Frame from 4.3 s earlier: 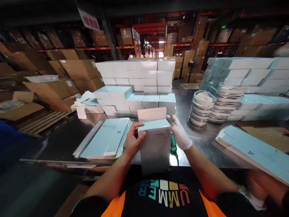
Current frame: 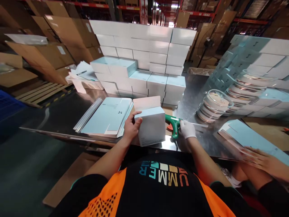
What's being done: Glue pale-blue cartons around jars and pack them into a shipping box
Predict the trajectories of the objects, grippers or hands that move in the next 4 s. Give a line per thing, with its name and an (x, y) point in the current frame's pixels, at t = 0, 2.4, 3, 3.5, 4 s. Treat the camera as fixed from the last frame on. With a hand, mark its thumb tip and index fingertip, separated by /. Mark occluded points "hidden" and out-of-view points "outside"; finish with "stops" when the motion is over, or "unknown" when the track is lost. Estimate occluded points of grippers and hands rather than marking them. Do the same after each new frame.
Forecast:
pale-blue carton: (150, 125) (143, 72) stops
pale-blue carton: (108, 115) (167, 136) (176, 126) (162, 137) (172, 124)
green hot glue gun: (173, 124) (197, 134) (197, 134) (197, 134) hidden
left hand: (142, 117)/(140, 112) (159, 132)/(153, 107) (149, 133)/(155, 133) (163, 144)/(172, 142) (161, 128)/(141, 100)

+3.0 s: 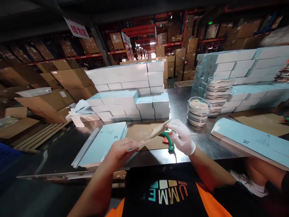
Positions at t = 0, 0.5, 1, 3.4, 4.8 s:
pale-blue carton: (151, 135) (148, 149) (152, 134) (142, 144) (130, 122)
left hand: (134, 147)/(140, 146) (154, 157)/(161, 152) (148, 142)/(128, 121) (128, 135)/(128, 128) (124, 139)/(121, 132)

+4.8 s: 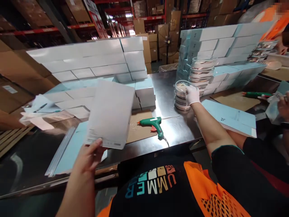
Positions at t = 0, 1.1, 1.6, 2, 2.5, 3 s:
pale-blue carton: (111, 115) (151, 92) (176, 85) (151, 104) (134, 130) (127, 133)
clear round jar: (182, 88) (179, 88) (183, 84) (189, 78) (126, 120) hidden
left hand: (103, 137)/(100, 128) (146, 114)/(153, 111) (168, 103)/(173, 103) (144, 123)/(134, 112) (135, 148)/(126, 140) (121, 137)/(123, 132)
right hand: (185, 91)/(186, 91) (182, 87)/(181, 88) (191, 89)/(190, 89) (208, 73)/(211, 78) (141, 117)/(136, 106) (134, 122)/(133, 121)

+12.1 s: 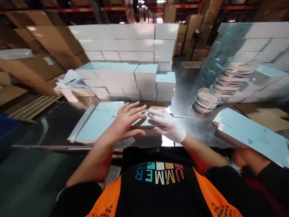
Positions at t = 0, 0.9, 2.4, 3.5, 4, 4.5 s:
pale-blue carton: (147, 124) (205, 97) (142, 121) (143, 125) (146, 125) (146, 125)
left hand: (150, 132)/(150, 119) (189, 110)/(190, 110) (135, 129)/(133, 122) (140, 123)/(135, 116) (145, 124)/(139, 117) (138, 120)/(135, 115)
right hand: (152, 132)/(146, 118) (212, 105)/(205, 109) (152, 115)/(153, 110) (162, 127)/(161, 125) unknown

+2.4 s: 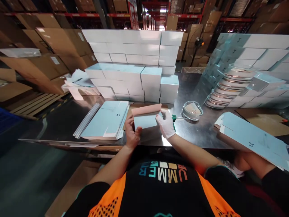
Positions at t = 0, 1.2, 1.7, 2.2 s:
left hand: (141, 127)/(138, 121) (146, 121)/(141, 115) (150, 123)/(144, 117) (144, 119)/(140, 114)
right hand: (156, 115)/(157, 110) (166, 126)/(165, 125) unknown

